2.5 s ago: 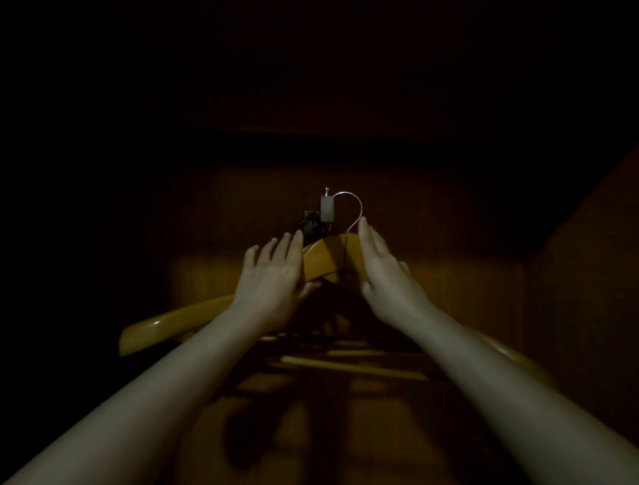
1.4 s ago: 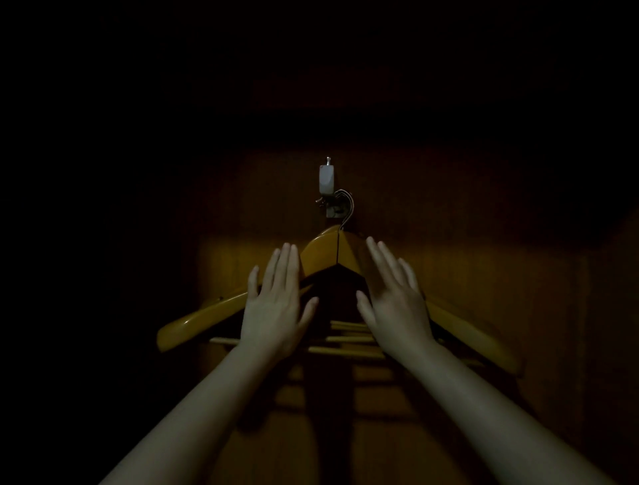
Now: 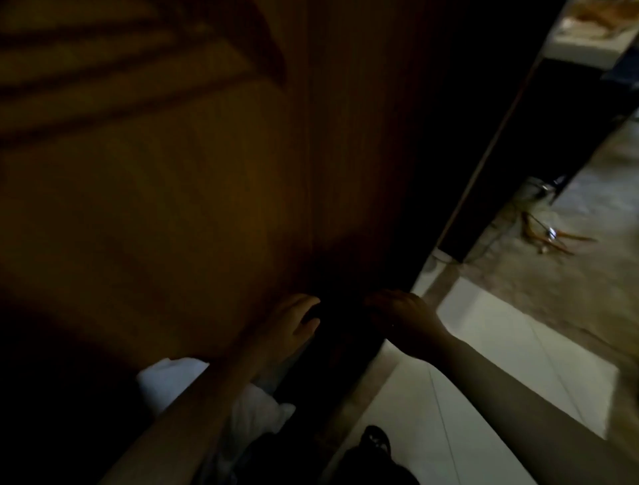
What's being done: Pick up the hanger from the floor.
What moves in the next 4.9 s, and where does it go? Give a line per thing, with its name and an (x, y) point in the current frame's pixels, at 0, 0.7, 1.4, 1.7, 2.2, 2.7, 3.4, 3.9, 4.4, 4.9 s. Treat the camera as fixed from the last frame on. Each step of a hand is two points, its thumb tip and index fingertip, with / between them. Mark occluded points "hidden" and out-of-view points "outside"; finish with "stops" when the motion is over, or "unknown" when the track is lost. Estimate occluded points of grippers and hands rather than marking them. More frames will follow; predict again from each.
left hand: (325, 315)/(320, 293) (445, 472)/(436, 469) (561, 479)/(550, 482) (582, 405)/(576, 408) (623, 336)/(611, 339) outside outside outside outside (618, 189)/(624, 185)
right hand: (367, 310)/(357, 293) outside outside outside outside outside outside outside outside outside

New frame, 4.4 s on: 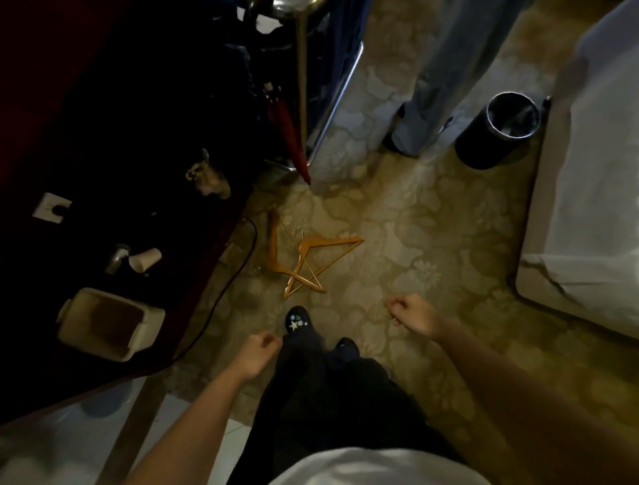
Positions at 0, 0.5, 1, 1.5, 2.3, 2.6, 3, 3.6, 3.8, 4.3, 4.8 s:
wooden hanger with metal hook: (280, 261) (280, 261) (280, 261) (278, 260) (268, 250) (262, 257) (265, 255) (278, 262) (275, 262) (244, 229) (201, 307)
wooden hanger with metal hook: (312, 250) (312, 250) (312, 250) (312, 250) (312, 250) (310, 250) (314, 252) (319, 256) (323, 249) (312, 215) (307, 218)
left hand: (279, 340)/(282, 346) (292, 273)/(296, 272) (305, 281)/(299, 284) (291, 271)/(279, 275) (272, 254)/(274, 254) (264, 261)/(271, 263) (267, 258)/(273, 261) (287, 267)/(289, 266) (283, 268)/(285, 269) (255, 236)/(256, 235) (217, 306)/(218, 303)
right hand: (390, 304)/(382, 311) (344, 265)/(342, 267) (340, 276)/(339, 276) (327, 270)/(327, 269) (321, 257)/(322, 248) (306, 253)/(312, 239) (318, 249)/(315, 238) (320, 257)/(320, 259) (322, 249)/(324, 254) (317, 216)/(317, 224) (319, 216)/(316, 222)

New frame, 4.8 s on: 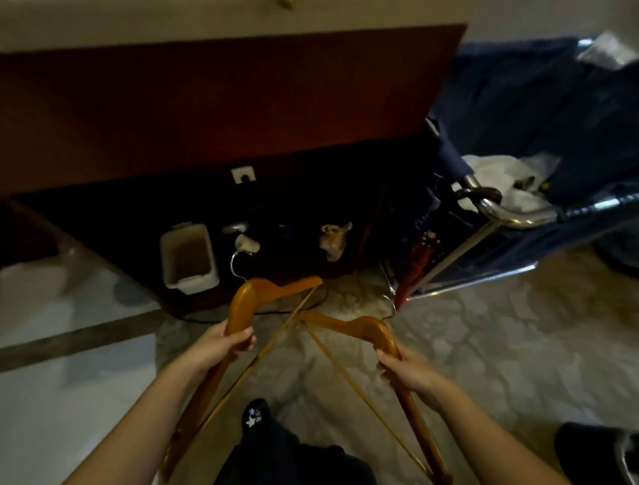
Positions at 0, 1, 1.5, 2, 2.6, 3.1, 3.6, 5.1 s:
wooden hanger with metal hook: (245, 318) (40, 482) outside outside outside outside outside hidden
wooden hanger with metal hook: (367, 342) (219, 325) (156, 341) outside outside outside outside outside
left hand: (252, 328)/(255, 328) outside/(95, 484) outside outside outside outside outside outside
right hand: (377, 351)/(371, 353) (239, 326)/(241, 330) (171, 336)/(176, 334) outside outside outside outside outside

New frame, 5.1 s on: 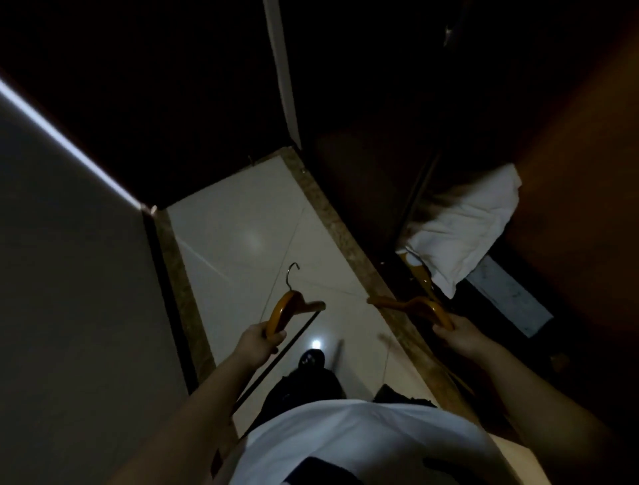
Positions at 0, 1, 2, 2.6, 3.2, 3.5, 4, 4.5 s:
wooden hanger with metal hook: (287, 318) (566, 127) outside hidden hidden hidden hidden hidden
wooden hanger with metal hook: (421, 315) outside hidden hidden hidden hidden hidden hidden
left hand: (283, 332)/(282, 338) (551, 126)/(543, 132) outside unknown
right hand: (431, 323)/(428, 319) outside unknown

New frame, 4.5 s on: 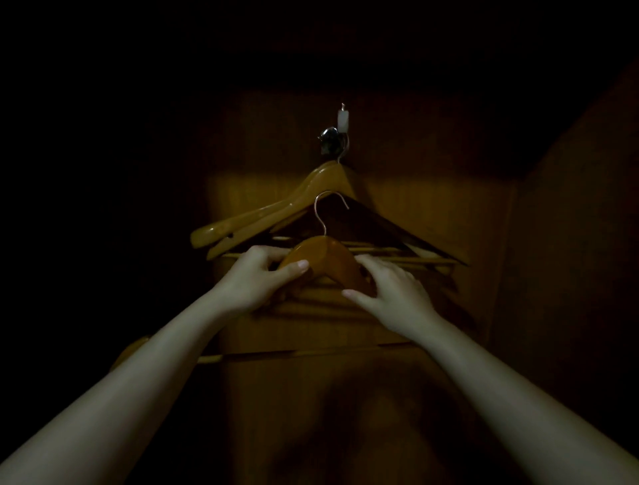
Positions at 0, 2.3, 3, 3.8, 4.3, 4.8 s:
wooden hanger with metal hook: (323, 274) (398, 297) (365, 177) (335, 189) stops
left hand: (308, 259)/(313, 268) (347, 298)/(367, 226) (331, 180)/(325, 154) (309, 200)/(300, 176) (311, 206)/(294, 191) (319, 242)/(309, 203)
right hand: (340, 288)/(347, 253) (436, 262)/(405, 262) (380, 195)/(386, 131) (352, 204)/(350, 178) (359, 240)/(356, 196) (359, 243)/(352, 203)

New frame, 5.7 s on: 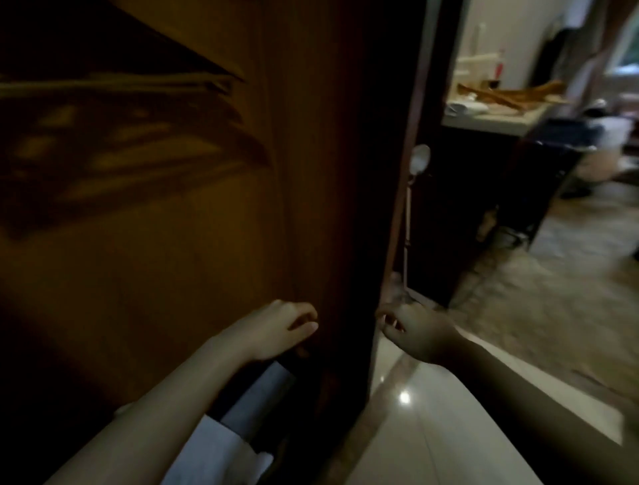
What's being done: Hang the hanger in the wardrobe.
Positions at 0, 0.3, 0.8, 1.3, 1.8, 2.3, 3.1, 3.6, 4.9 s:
left hand: (320, 321)/(322, 319) (401, 409)/(396, 409) outside outside (454, 394)/(449, 400) (484, 332)/(481, 338) (510, 270)/(506, 276) (549, 229)/(547, 235) (569, 137)/(562, 141)
right hand: (379, 321)/(372, 316) (496, 441)/(486, 430) outside outside (595, 396)/(585, 399) (635, 417)/(628, 425) (617, 259)/(609, 264) outside (579, 135)/(571, 137)

